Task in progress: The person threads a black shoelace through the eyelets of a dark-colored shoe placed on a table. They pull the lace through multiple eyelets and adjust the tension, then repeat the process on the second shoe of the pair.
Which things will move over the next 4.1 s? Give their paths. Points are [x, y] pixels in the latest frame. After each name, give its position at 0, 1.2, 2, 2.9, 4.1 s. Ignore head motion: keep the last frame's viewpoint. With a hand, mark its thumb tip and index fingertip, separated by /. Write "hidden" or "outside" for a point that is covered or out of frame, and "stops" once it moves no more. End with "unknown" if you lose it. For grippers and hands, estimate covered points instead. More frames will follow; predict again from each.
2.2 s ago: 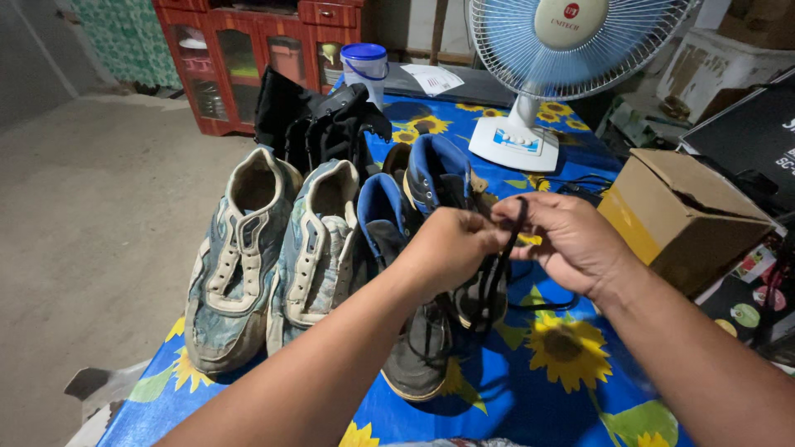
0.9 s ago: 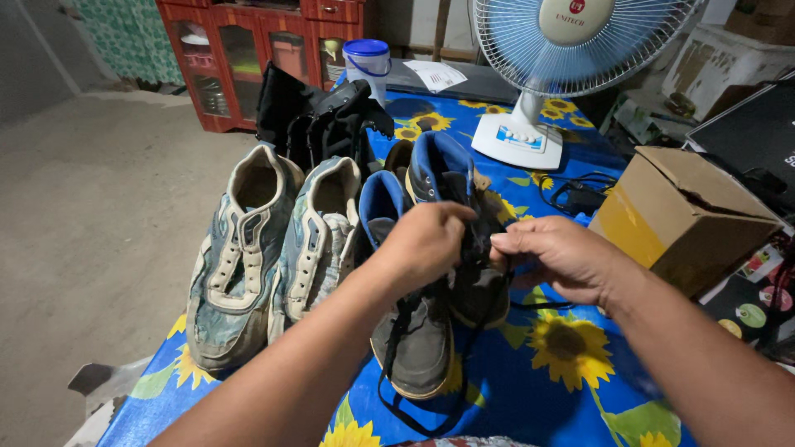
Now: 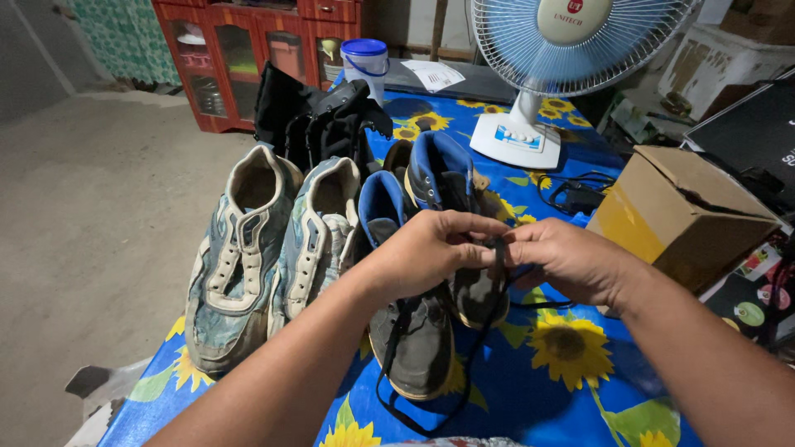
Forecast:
black shoelace: [499, 267] [491, 232] [476, 236] [487, 227] [522, 205]
left hand: [492, 253]/[505, 234] [485, 240]/[477, 239] [462, 233]/[466, 231] [469, 229]/[474, 227] [471, 236]/[472, 223]
right hand: [499, 251]/[491, 267] [502, 211]/[499, 217] [476, 238]/[491, 232] [495, 231]/[493, 229] [572, 185]/[572, 188]

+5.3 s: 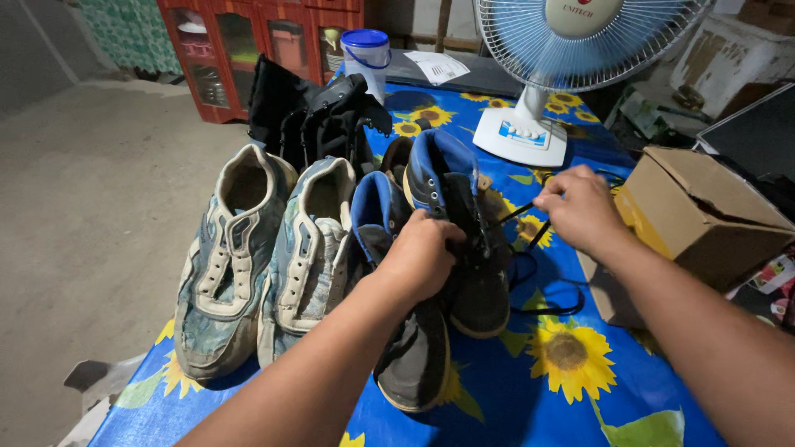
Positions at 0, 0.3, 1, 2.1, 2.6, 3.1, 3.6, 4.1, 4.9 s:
black shoelace: [512, 221] [497, 239] [451, 280] [426, 307] [420, 335] [440, 357] [461, 342] [472, 292] [530, 220]
left hand: [453, 262]/[464, 234] [458, 260]/[463, 240] [407, 327]/[390, 320] [394, 383]/[378, 387] [414, 441]/[390, 390] [457, 427]/[424, 423] [453, 352]/[449, 366] [386, 315]/[350, 282] [435, 260]/[443, 244]
right hand: [539, 203]/[546, 197] [527, 234]/[528, 225] [487, 261]/[495, 244] [441, 412]/[450, 333] [452, 413]/[446, 318] [454, 405]/[451, 325] [479, 382]/[473, 367] [517, 255]/[516, 244] [566, 200]/[571, 204]

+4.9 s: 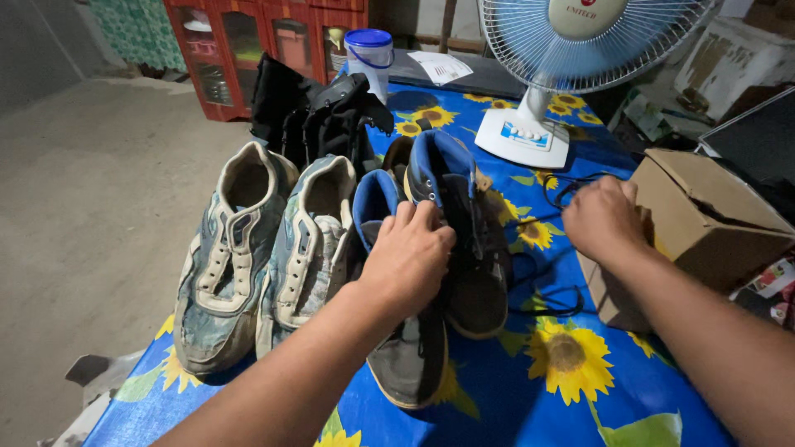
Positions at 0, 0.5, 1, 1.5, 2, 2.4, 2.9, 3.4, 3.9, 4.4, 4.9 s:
black shoelace: [534, 223] [522, 278] [535, 278] [521, 276] [525, 277] [520, 279] [521, 278] [520, 276] [519, 273] [515, 264] [522, 265]
left hand: [439, 260]/[447, 245] [428, 235]/[455, 201] [427, 241]/[452, 205] [422, 241]/[449, 204] [422, 243]/[449, 204] [432, 255]/[434, 240] [441, 270]/[438, 261] [452, 264]/[447, 245] [446, 259]/[447, 252] [442, 254]/[444, 246] [455, 257]/[441, 244]
right hand: [571, 204]/[577, 208] [491, 243]/[493, 236] [533, 236]/[540, 219] [504, 233]/[505, 227] [506, 246]/[506, 224] [495, 239]/[496, 232] [500, 239]/[503, 233] [502, 247]/[506, 236] [498, 237]/[498, 233] [510, 234]/[508, 244] [505, 228]/[503, 235]

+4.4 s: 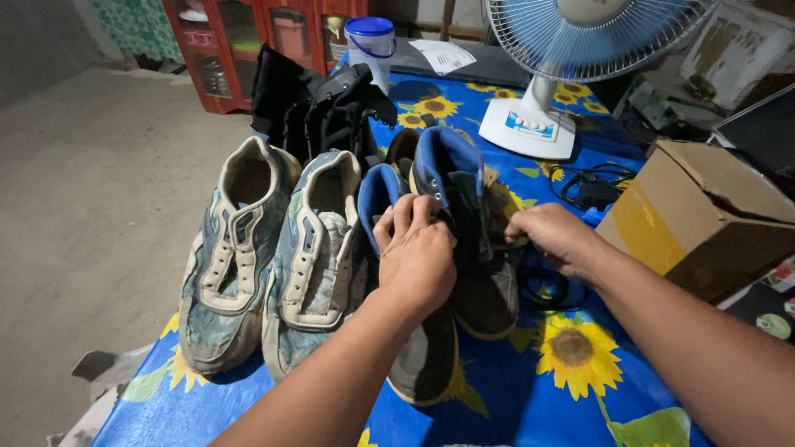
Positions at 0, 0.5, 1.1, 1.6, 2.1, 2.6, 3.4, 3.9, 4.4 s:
black shoelace: [519, 258] [526, 259] [529, 261] [532, 256] [522, 266] [516, 258] [533, 271] [532, 244] [534, 270]
left hand: [446, 249]/[447, 241] [459, 252]/[445, 239] [458, 276]/[438, 255] [461, 289]/[468, 252] [450, 289]/[459, 259] [450, 292]/[445, 272] [509, 247]/[500, 228] [449, 231]/[437, 211] [503, 256]/[502, 234]
right hand: [514, 227]/[512, 237] [509, 221]/[507, 228] [513, 227]/[518, 236] [516, 213]/[521, 218] [520, 260]/[516, 244] [522, 259]/[524, 254] [527, 254]/[529, 251] [537, 257]/[536, 261] [528, 255]/[522, 258]

